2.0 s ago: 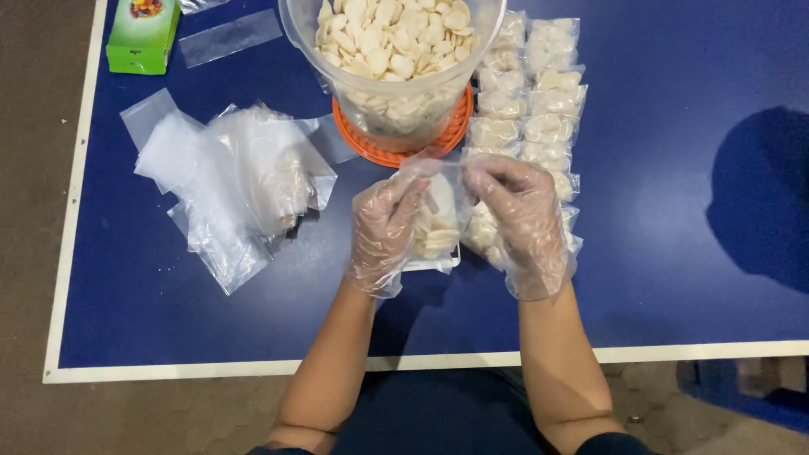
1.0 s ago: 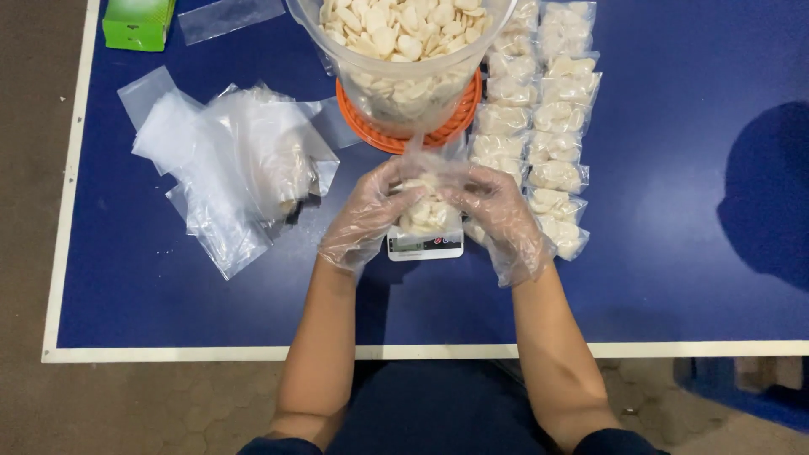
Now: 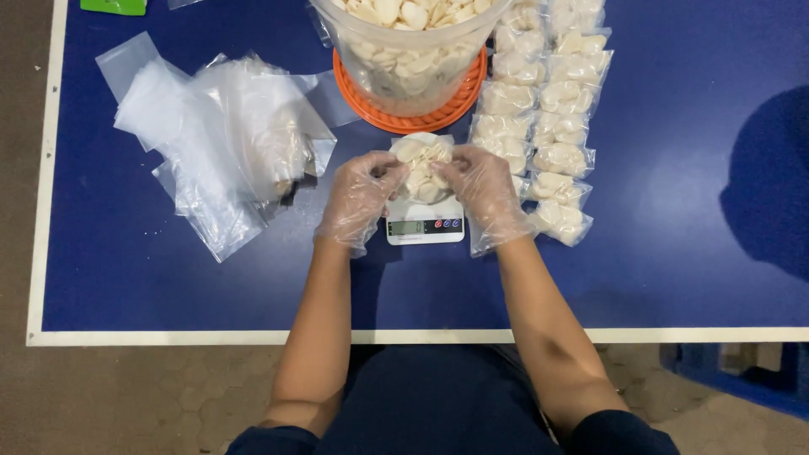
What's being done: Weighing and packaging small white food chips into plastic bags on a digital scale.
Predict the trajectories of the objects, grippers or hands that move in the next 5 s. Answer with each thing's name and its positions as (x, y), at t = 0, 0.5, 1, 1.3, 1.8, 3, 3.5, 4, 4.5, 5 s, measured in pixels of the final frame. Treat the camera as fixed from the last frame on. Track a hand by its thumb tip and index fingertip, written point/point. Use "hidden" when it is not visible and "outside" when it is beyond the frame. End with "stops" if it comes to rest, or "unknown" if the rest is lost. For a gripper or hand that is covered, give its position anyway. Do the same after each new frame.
clear plastic bag of white chips: (423, 167) (427, 168) (427, 168) (427, 168) (425, 167) (432, 191) (427, 119) (407, 90) (407, 94) (404, 98)
left hand: (410, 169)/(399, 161) (334, 204)/(338, 248) (349, 248)/(351, 242) (404, 213)/(376, 175) (424, 195)/(422, 143) (464, 204)/(461, 159) (424, 107)/(423, 83) (411, 83)/(401, 47) (408, 98)/(412, 66) (397, 88)/(403, 63)
right hand: (436, 167)/(448, 157) (461, 278)/(477, 302) (472, 313)/(468, 290) (439, 288)/(441, 273) (424, 269)/(425, 244) (417, 219)/(451, 129) (464, 117)/(509, 37) (533, 79)/(593, 28) (476, 96)/(468, 68) (537, 38)/(500, 74)

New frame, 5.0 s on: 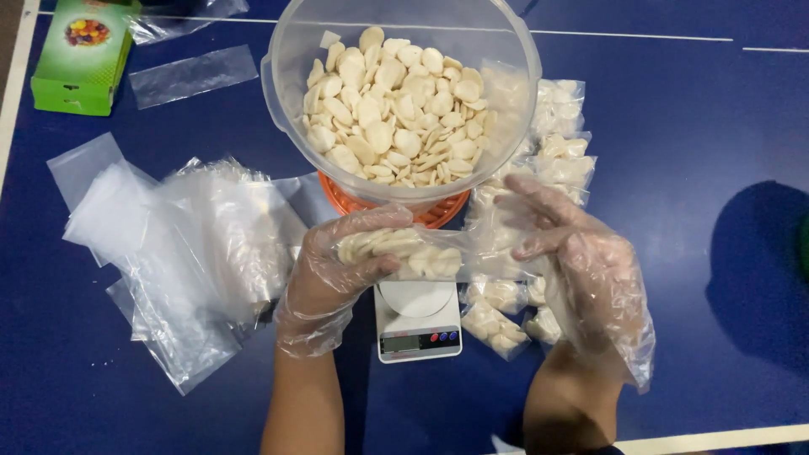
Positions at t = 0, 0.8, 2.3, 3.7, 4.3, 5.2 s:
clear plastic bag of white chips: (407, 254) (412, 258) (420, 250) (357, 233) (355, 230) (350, 229)
white oval chip: hidden hidden (454, 266) (536, 219) (546, 219) (556, 227)
left hand: (403, 263)/(405, 220) (384, 256)/(400, 221) (431, 263)/(423, 231) (366, 243)/(348, 199) (362, 240)/(344, 195) (355, 236)/(335, 191)
right hand: (565, 242)/(519, 258) (580, 305)/(553, 269) (452, 285)/(449, 244) (530, 235)/(523, 221) (542, 225)/(542, 201) (550, 236)/(536, 231)

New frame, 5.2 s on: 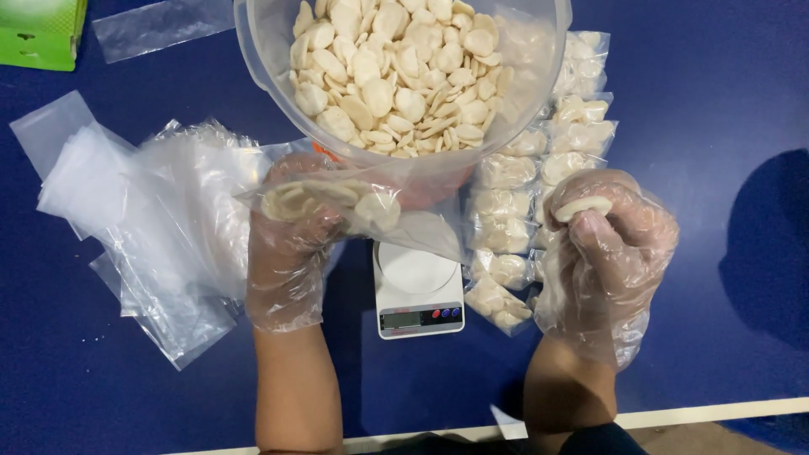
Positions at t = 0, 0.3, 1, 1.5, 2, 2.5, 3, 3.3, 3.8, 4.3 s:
clear plastic bag of white chips: (346, 205) (343, 207) (319, 211) (370, 231) (416, 317) (382, 387) (333, 322) (314, 288) (297, 197) (309, 174)
white oval chip: (583, 207) (558, 202) (499, 99) hidden hidden hidden hidden hidden hidden hidden
white oval chip: hidden hidden hidden hidden hidden (434, 408) (467, 402) (459, 409) (447, 396) (436, 387)
left hand: (352, 214)/(329, 162) (341, 208)/(320, 156) (318, 215)/(306, 164) (364, 230)/(337, 185) (431, 324)/(418, 290) (382, 381)/(378, 346) (321, 327)/(322, 302) (300, 295)/(298, 264) (274, 199)/(294, 192) (289, 169)/(304, 154)
right hand: (576, 218)/(558, 211) (553, 204)/(534, 198) (494, 109)/(506, 82) (542, 271)/(541, 248) (452, 351)/(468, 314) (429, 412)/(437, 412) (469, 407)/(461, 404) (459, 411)/(459, 419) (454, 397)/(447, 408) (440, 387)/(438, 398)

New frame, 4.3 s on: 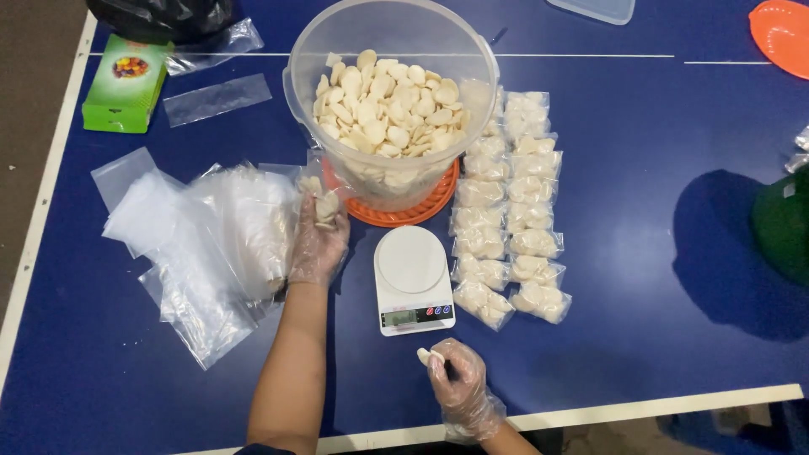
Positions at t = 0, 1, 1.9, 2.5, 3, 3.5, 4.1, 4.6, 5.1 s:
clear plastic bag of white chips: (322, 198) (322, 204) (357, 229) (365, 238) (353, 233) (347, 230) (348, 225) (350, 224) (371, 243)
white oval chip: (429, 356) (457, 181) hidden hidden hidden hidden hidden hidden hidden
white oval chip: hidden hidden hidden hidden (395, 233) (399, 127) (402, 134) hidden hidden
left hand: (307, 193)/(319, 184) (309, 199)/(320, 196) (359, 221)/(365, 224) (373, 238)/(377, 229) (349, 228)/(350, 224) (336, 220)/(338, 219) (336, 215)/(339, 208) (341, 211)/(341, 216) (374, 234)/(369, 226)
right hand: (432, 354)/(432, 368) (463, 186)/(467, 175) (390, 250)/(389, 249) (382, 253)/(387, 249) (410, 238)/(406, 235) (411, 120)/(411, 127) (414, 128)/(408, 134) (409, 198)/(416, 196) (399, 251)/(396, 240)

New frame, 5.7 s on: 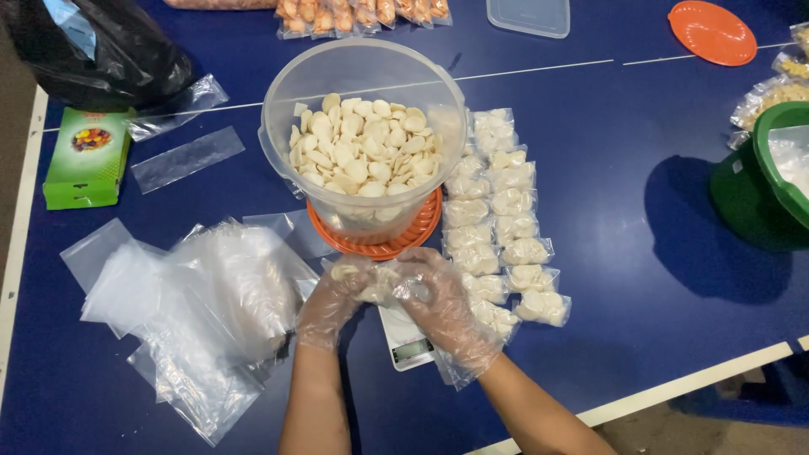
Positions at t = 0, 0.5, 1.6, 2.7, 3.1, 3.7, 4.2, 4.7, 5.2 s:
clear plastic bag of white chips: (374, 282) (345, 263) stops
white oval chip: hidden (422, 175) (389, 154) (383, 159) (387, 160) (385, 156) (385, 156) (385, 153) (383, 162)
left hand: (372, 273)/(363, 264) (334, 250)/(333, 255) (334, 250)/(338, 242) (334, 250)/(341, 242) (331, 250)/(333, 238) (333, 250)/(340, 239) stops
right hand: (390, 285)/(393, 274) (424, 174)/(429, 179) (383, 157)/(388, 152) (384, 161)/(387, 160) (383, 163)/(389, 164) (385, 157)/(383, 153) (404, 163)/(407, 170) (392, 152)/(384, 158) (378, 166)/(395, 172)

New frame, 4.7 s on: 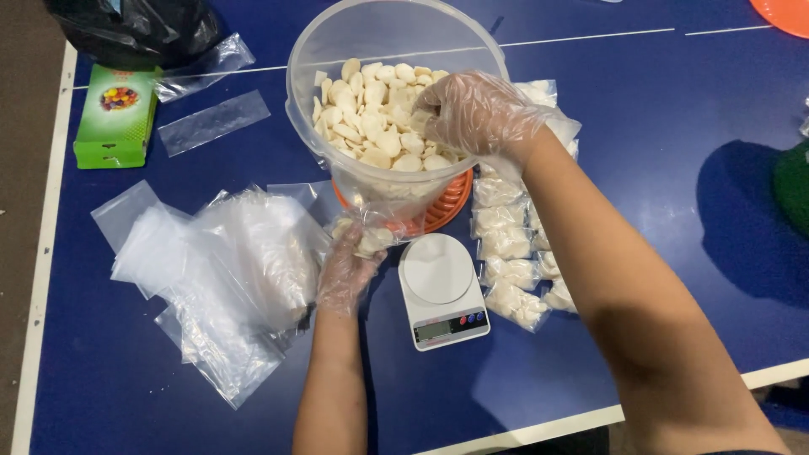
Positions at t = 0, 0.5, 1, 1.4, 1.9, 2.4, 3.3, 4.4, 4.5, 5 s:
clear plastic bag of white chips: (369, 235) (369, 236) (369, 235) (368, 237) (372, 237) (378, 251) (388, 252) (379, 233) stops
white oval chip: hidden hidden hidden hidden hidden hidden hidden (469, 88) (449, 88) (435, 124)
left hand: (360, 224)/(367, 212) (357, 224)/(367, 214) (357, 224)/(366, 214) (358, 225)/(367, 219) (366, 224)/(368, 225) (385, 244)/(381, 247) (406, 250)/(399, 229) (360, 216)/(372, 204) (361, 216)/(374, 204) (362, 217)/(367, 207)
right hand: (430, 120)/(420, 127) (413, 135)/(431, 143) (418, 127)/(419, 122) (448, 60)/(445, 68) (466, 190)/(462, 170) (398, 263)/(398, 241) (395, 257)/(407, 255) (468, 92)/(482, 89) (453, 86)/(452, 86) (433, 127)/(442, 131)

